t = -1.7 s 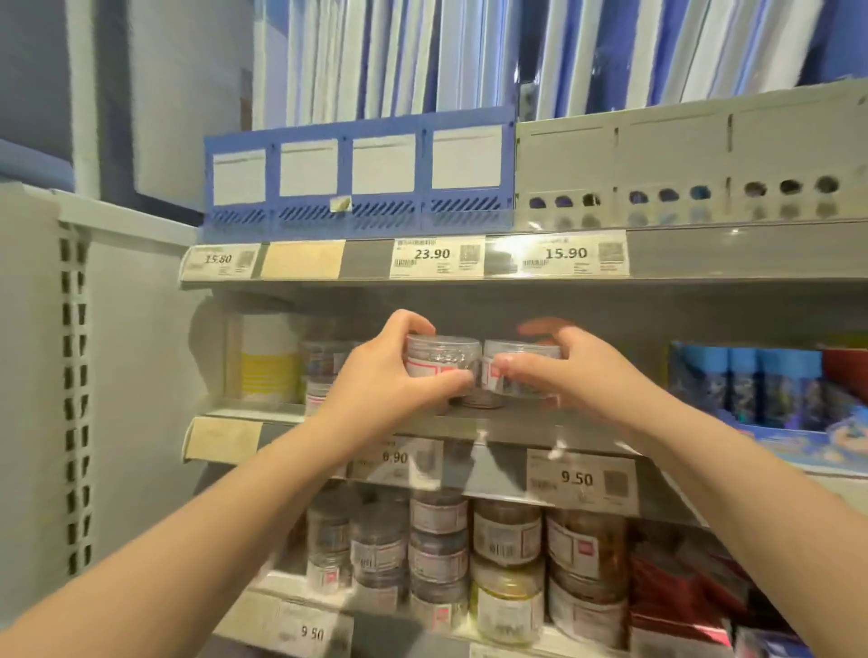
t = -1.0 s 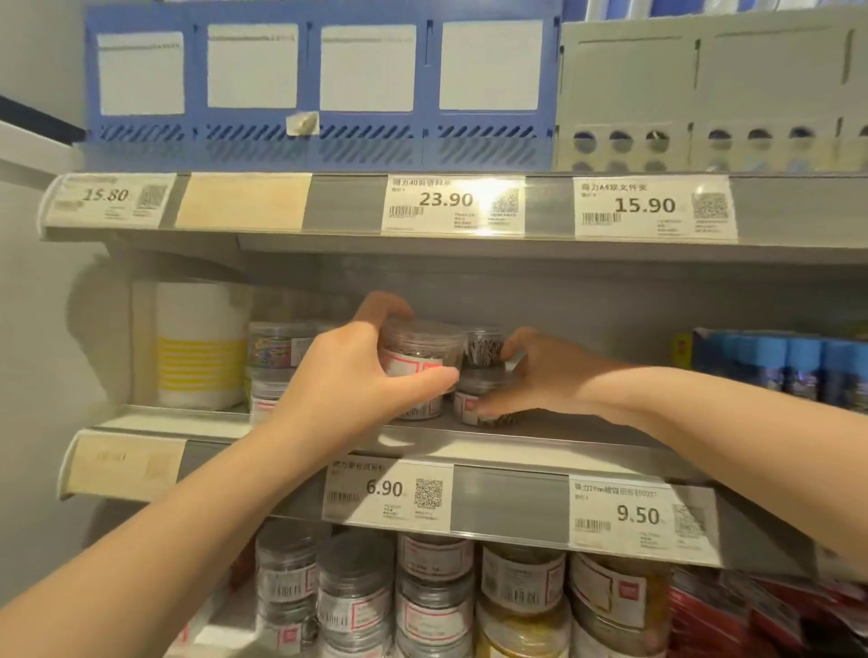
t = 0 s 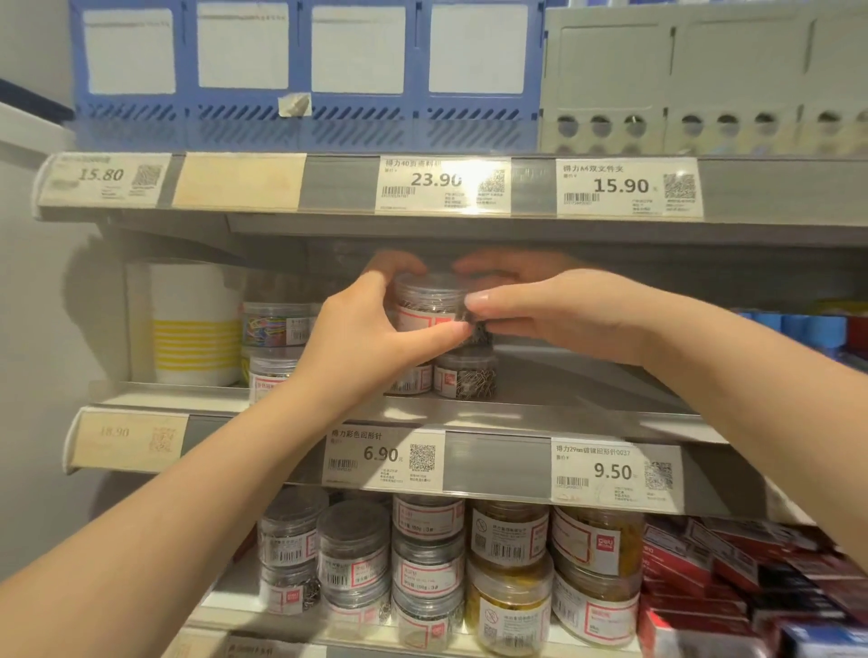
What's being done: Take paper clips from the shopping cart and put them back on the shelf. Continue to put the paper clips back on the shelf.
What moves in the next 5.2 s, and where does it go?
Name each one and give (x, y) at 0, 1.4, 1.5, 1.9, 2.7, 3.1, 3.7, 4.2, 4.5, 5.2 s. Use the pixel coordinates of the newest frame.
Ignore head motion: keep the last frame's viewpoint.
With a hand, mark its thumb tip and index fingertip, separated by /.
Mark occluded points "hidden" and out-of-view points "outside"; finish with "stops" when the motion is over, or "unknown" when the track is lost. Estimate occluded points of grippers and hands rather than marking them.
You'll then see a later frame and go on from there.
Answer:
clear round tub of silver paper clips: (433, 307) (464, 327) stops
left hand: (470, 325)/(432, 269) (437, 319)/(442, 286) (449, 316)/(458, 301) (713, 433)/(702, 397) unknown
right hand: (459, 317)/(444, 276) (440, 343)/(492, 280) (468, 353)/(499, 309) (704, 430)/(687, 387) unknown

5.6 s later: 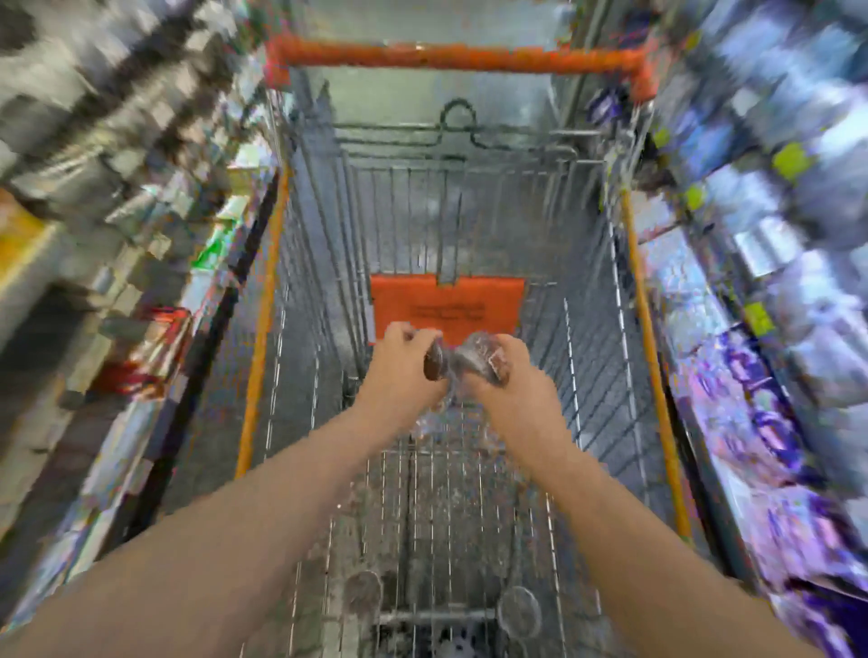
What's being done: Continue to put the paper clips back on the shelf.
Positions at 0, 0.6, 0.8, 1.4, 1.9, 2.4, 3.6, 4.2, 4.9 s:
clear paper clip tub with red-white label: (480, 361) (519, 324) hidden hidden hidden hidden hidden hidden hidden
left hand: (445, 381)/(438, 335) (396, 465)/(340, 211) unknown
right hand: (468, 371)/(482, 340) (473, 401)/(531, 125) unknown

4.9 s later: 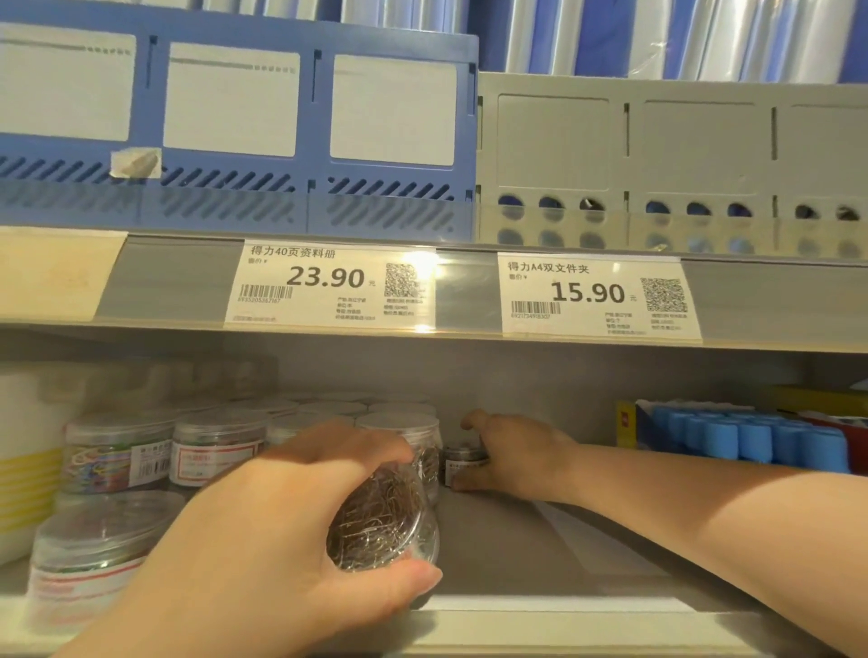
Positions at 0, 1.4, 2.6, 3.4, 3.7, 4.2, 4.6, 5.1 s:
clear round tub of metal paper clips: (381, 520) (450, 504) (466, 429) (467, 427) (467, 426) (469, 429) (467, 429) (473, 436)
left hand: (442, 599)/(443, 464) (513, 543)/(491, 392) (482, 503)/(484, 389) (475, 491)/(471, 356) (475, 488)/(471, 356) (475, 493)/(472, 359) (474, 491)/(473, 359) (469, 483)/(463, 375)
right hand: (443, 479)/(457, 415) (477, 403)/(409, 485) (462, 453)/(460, 394) (453, 451)/(463, 389) (451, 452)/(462, 385) (453, 454)/(470, 391) (451, 455)/(468, 392) (473, 454)/(479, 375)

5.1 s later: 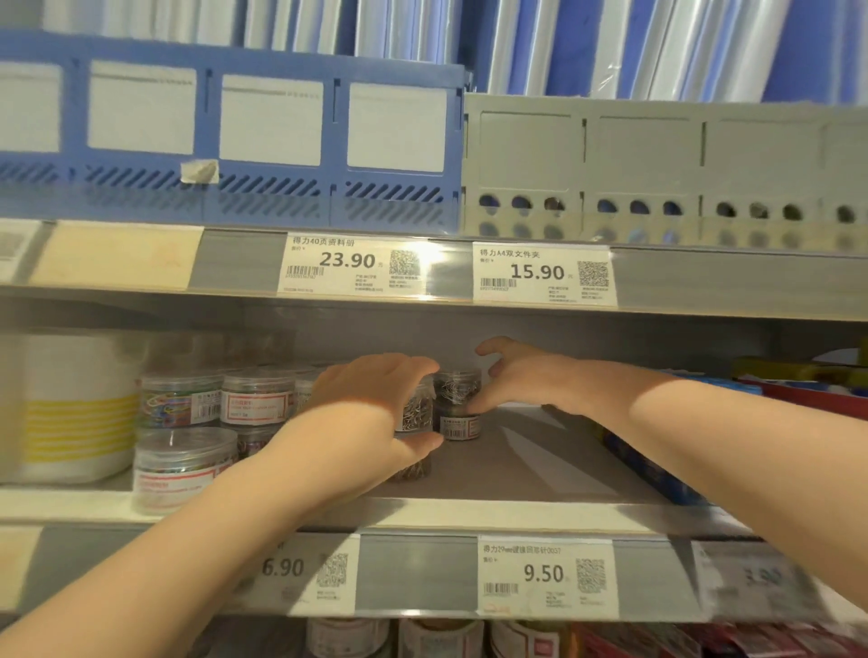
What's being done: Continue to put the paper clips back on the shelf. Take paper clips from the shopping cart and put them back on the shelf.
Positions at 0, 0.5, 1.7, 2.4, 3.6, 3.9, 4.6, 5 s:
left hand: (453, 421)/(451, 340) (620, 564)/(582, 399) unknown
right hand: (461, 408)/(469, 346) (626, 543)/(588, 437) unknown

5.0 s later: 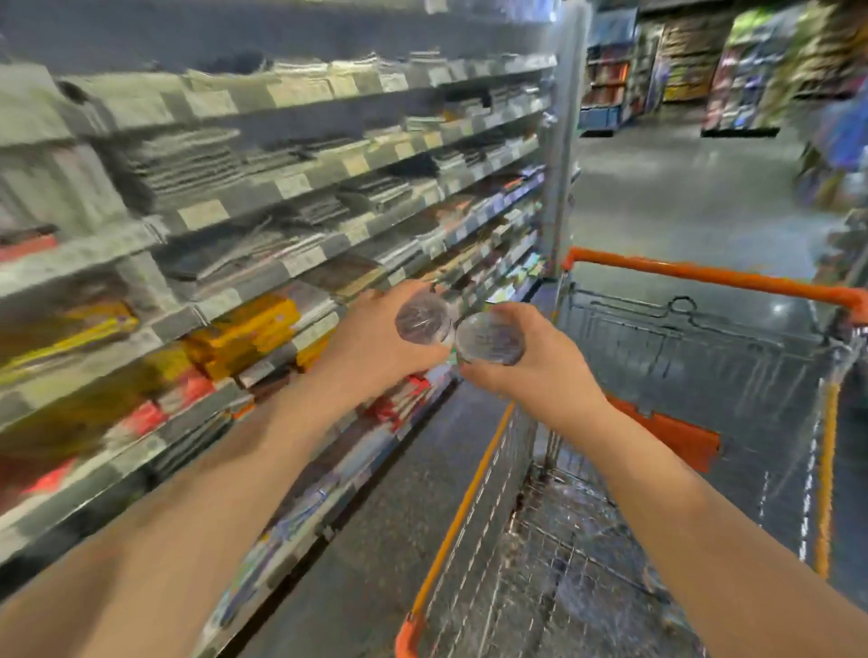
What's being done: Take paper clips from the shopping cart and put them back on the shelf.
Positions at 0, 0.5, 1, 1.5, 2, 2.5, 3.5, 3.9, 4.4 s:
small clear tub of paper clips: (425, 320) outside outside outside outside outside outside outside outside
small clear tub of paper clips: (488, 341) outside outside outside outside outside outside outside outside
left hand: (448, 343)/(437, 279) outside outside outside outside outside outside outside outside
right hand: (459, 363)/(487, 300) outside outside outside outside outside outside outside outside

